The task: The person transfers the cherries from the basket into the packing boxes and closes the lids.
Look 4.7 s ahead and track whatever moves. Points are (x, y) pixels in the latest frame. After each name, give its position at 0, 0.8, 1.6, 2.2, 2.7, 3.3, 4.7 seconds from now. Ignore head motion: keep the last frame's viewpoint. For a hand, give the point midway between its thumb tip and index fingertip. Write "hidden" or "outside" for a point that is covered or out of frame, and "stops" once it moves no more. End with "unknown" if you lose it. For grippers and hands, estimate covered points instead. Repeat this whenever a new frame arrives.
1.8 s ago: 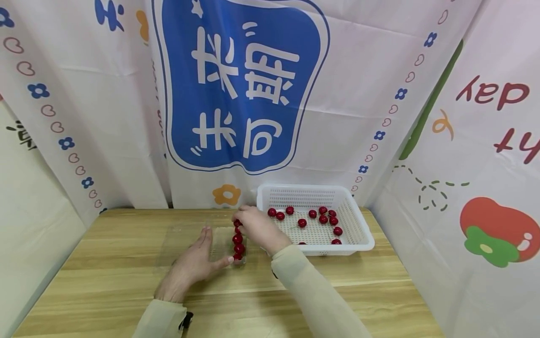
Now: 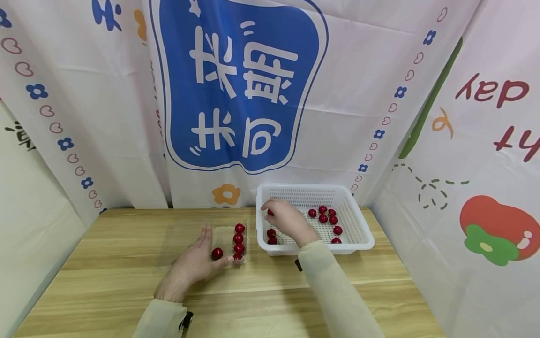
red cherry: (271, 233) (271, 233) (271, 227) (270, 219) (267, 213) (255, 213) (228, 238)
right hand: (256, 214) (263, 227) (264, 230) (263, 222) (259, 215) (248, 215) (221, 238)

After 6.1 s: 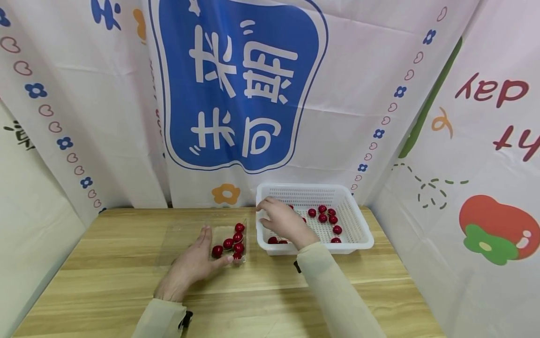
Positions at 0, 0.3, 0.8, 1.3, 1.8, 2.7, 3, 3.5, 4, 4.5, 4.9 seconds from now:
red cherry: (304, 220) (304, 220) (304, 220) (304, 220) (301, 225) (296, 222) (290, 219) (280, 215) (267, 214) (254, 216) (243, 223)
right hand: (251, 217) (262, 216) (276, 218) (285, 222) (290, 228) (286, 226) (280, 222) (270, 218) (256, 215) (244, 218) (233, 225)

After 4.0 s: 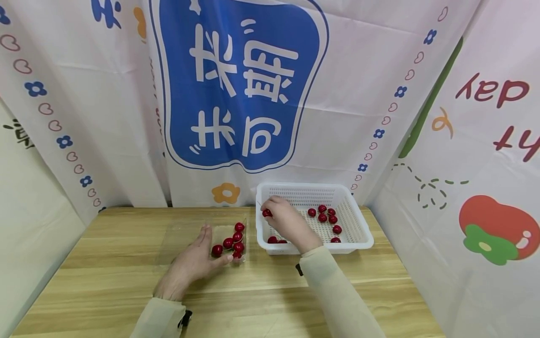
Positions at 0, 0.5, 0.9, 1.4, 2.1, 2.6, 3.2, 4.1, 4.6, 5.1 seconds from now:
red cherry: (267, 213) (254, 216) (243, 222) (234, 234) (231, 249) (224, 254) stops
right hand: (256, 214) (244, 217) (233, 224) (224, 236) (221, 246) (231, 231) (252, 221) (271, 237) stops

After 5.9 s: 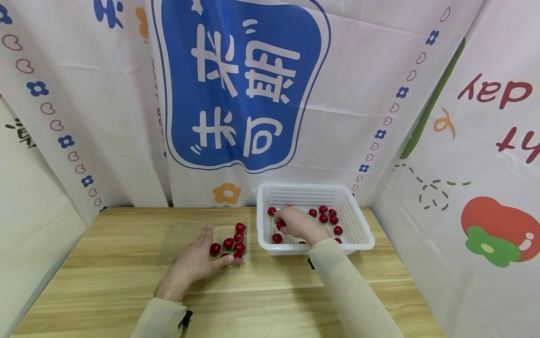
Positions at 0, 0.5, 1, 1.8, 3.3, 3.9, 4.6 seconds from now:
red cherry: (281, 224) (271, 215) (257, 218) (237, 232) (220, 239) stops
right hand: (271, 228) (261, 219) (246, 221) (228, 234) (246, 223) (263, 223) (264, 237)

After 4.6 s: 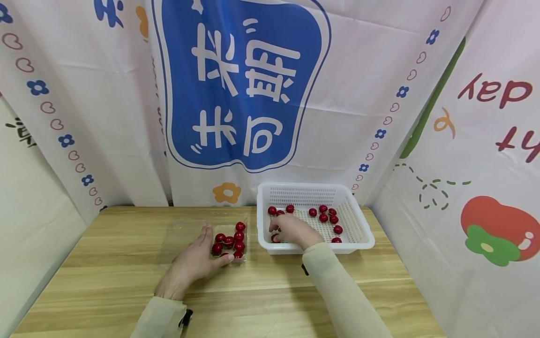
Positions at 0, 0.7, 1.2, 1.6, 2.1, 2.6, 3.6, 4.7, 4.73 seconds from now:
red cherry: (276, 238) (276, 229) (273, 222) (270, 218) (263, 214) (249, 222) (230, 244) (229, 250) (229, 250)
right hand: (264, 237) (265, 234) (262, 225) (258, 221) (251, 217) (238, 224) (220, 245) (259, 221) (260, 221)

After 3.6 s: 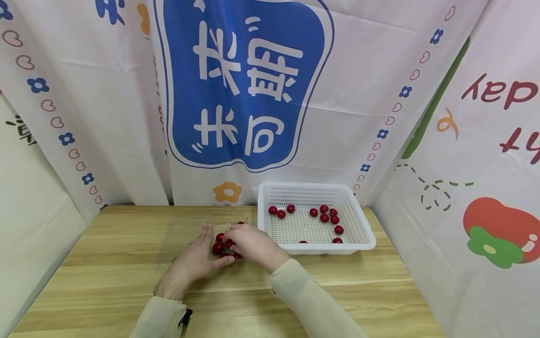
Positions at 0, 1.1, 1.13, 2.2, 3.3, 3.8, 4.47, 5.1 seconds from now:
red cherry: (303, 242) hidden hidden (302, 239) (292, 227) (278, 219) (255, 219) (234, 232)
right hand: (221, 245) (260, 221) (261, 221) (289, 238) (281, 231) (266, 221) (245, 219) (225, 232)

